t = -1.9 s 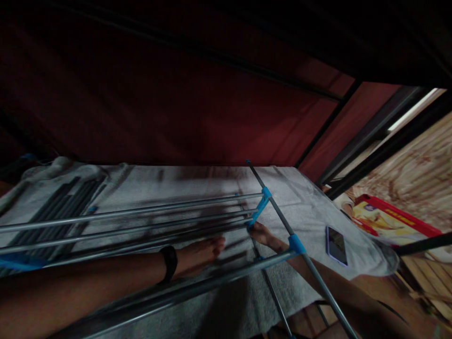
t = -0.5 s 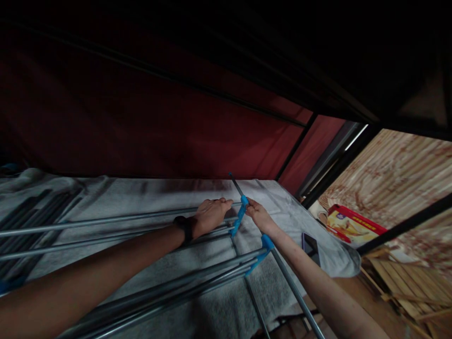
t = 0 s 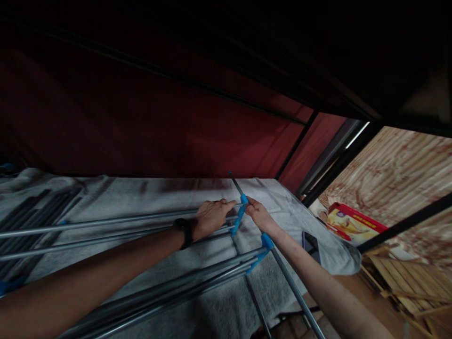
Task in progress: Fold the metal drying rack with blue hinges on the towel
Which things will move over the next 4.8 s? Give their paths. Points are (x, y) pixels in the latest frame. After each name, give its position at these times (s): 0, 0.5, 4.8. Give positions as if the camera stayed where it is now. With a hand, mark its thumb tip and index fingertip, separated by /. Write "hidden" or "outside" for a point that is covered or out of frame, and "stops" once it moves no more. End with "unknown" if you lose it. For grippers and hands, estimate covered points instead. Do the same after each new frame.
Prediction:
metal drying rack with blue hinges: (148, 247) (148, 246) (171, 252)
right hand: (243, 205)/(238, 199) (244, 206)/(239, 199) (125, 266)/(129, 269)

